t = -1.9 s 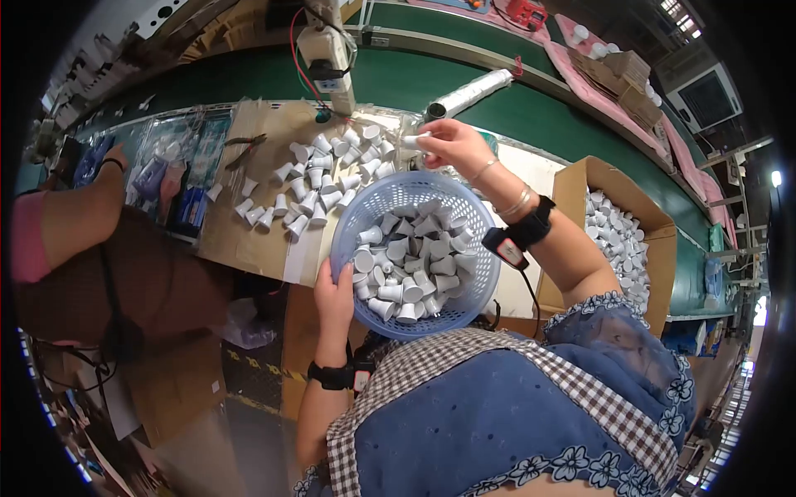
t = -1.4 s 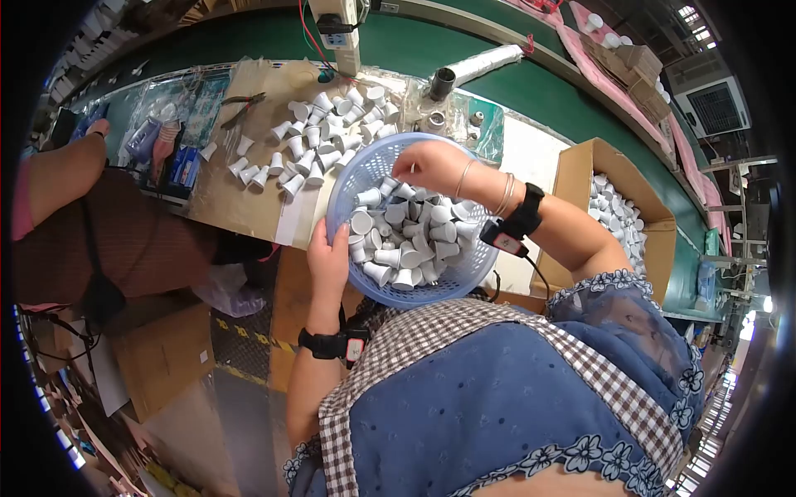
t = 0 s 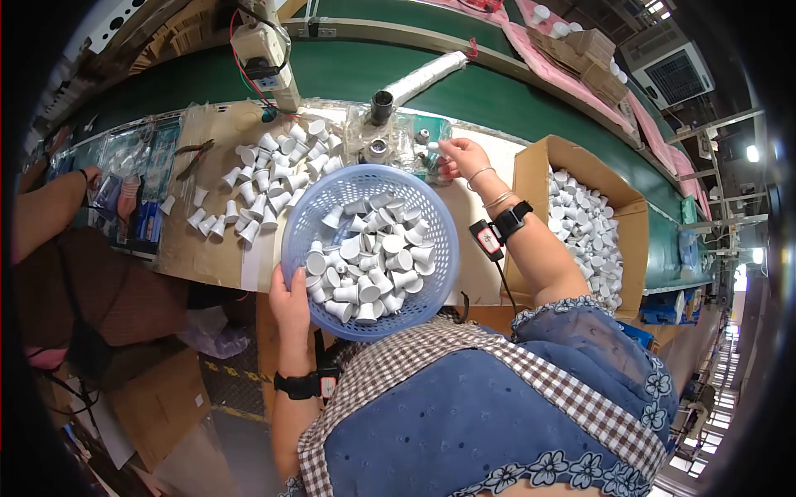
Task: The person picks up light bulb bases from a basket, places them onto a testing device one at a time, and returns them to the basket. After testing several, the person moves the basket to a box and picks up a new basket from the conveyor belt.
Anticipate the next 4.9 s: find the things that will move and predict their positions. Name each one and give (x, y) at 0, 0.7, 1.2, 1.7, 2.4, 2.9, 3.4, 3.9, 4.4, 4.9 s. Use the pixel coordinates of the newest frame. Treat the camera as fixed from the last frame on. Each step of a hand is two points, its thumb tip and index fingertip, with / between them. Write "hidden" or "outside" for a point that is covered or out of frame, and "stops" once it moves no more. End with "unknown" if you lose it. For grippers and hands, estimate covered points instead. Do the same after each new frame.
white bulb base: (437, 147) (430, 146) (437, 144) (410, 130) hidden hidden hidden hidden hidden hidden
white bulb base: (333, 217) (333, 217) (333, 217) (333, 217) (390, 174) (435, 142) (443, 146) (444, 141) (446, 141) (367, 129)
right hand: (440, 142)/(441, 144) (431, 139)/(435, 148) (434, 136)/(437, 148) (417, 116)/(413, 128) (338, 232)/(333, 227) (434, 148)/(437, 134) (433, 149)/(442, 143) (429, 143)/(438, 144) (427, 143)/(441, 144) (376, 115)/(376, 125)

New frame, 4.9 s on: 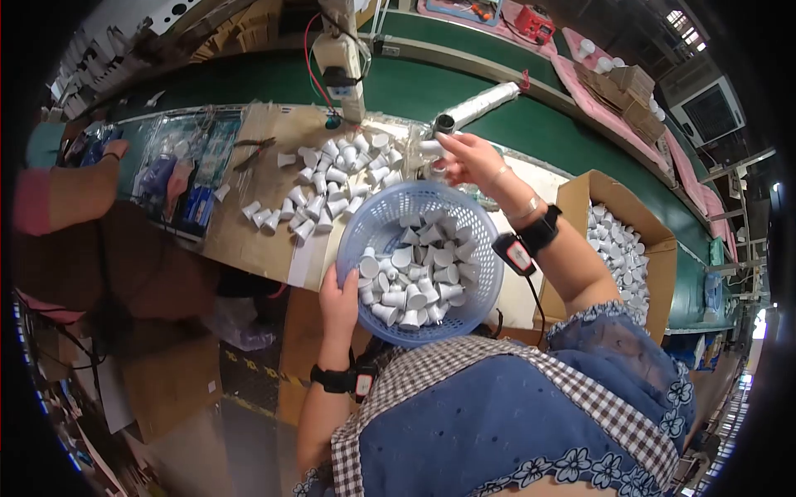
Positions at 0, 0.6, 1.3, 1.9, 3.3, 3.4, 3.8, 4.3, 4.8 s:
white bulb base: hidden hidden (423, 216) (489, 175) (491, 167) (485, 156) hidden hidden hidden
right hand: (444, 136)/(440, 146) (410, 238)/(403, 235) (427, 217)/(415, 204) (491, 182)/(492, 168) (489, 173)/(489, 162) (482, 164)/(483, 152) (400, 168)/(394, 154) (412, 235)/(410, 230) (475, 183)/(470, 168)

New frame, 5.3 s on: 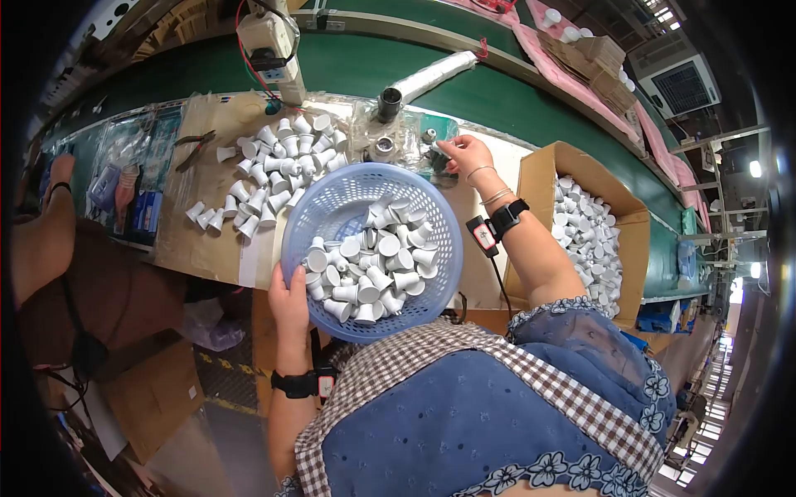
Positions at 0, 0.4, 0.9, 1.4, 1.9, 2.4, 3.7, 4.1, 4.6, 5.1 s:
white bulb base: (444, 147) (439, 144) (442, 143) (440, 142) (440, 140) (442, 140) (448, 145) (448, 145) (403, 135) hidden
right hand: (439, 143)/(448, 148) (435, 143)/(445, 148) (434, 137)/(444, 150) (435, 140)/(449, 149) (434, 138)/(448, 148) (437, 138)/(444, 144) (441, 147)/(444, 138) (439, 148)/(447, 137) (402, 127)/(401, 124) (342, 225)/(330, 214)

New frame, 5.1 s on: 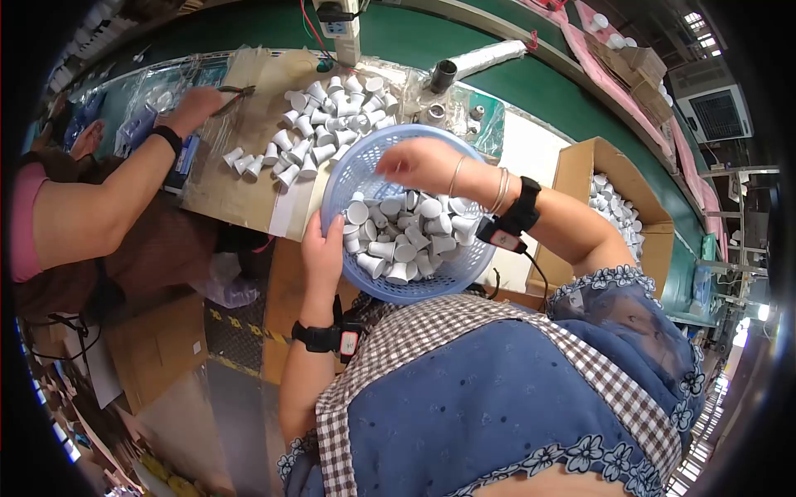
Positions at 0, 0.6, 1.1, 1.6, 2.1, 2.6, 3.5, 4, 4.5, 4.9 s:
white bulb base: hidden (382, 172) (495, 122) (489, 123) (489, 123) (498, 120) hidden hidden hidden hidden
white bulb base: hidden hidden hidden hidden hidden hidden hidden hidden (426, 162) (501, 125)
right hand: (391, 178)/(379, 167) (395, 182)/(376, 162) (493, 121)/(497, 118) (484, 121)/(491, 124) (483, 120)/(491, 124) (482, 118)/(495, 123) (392, 147)/(387, 141) (397, 214)/(387, 204) (430, 173)/(423, 156) (496, 124)/(501, 121)

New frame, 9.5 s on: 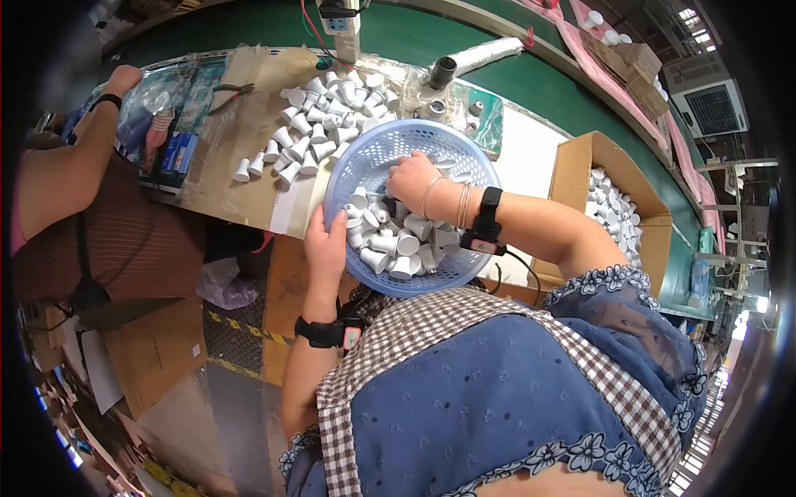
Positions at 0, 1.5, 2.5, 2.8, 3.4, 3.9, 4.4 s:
white bulb base: hidden (490, 118) (444, 80) hidden hidden hidden hidden
white bulb base: hidden hidden hidden hidden (404, 154) (494, 116) (488, 116)
right hand: (406, 194)/(401, 189) (487, 124)/(489, 115) (455, 84)/(455, 71) (405, 136)/(395, 129) (411, 160)/(398, 141) (492, 122)/(496, 110) (488, 124)/(492, 112)

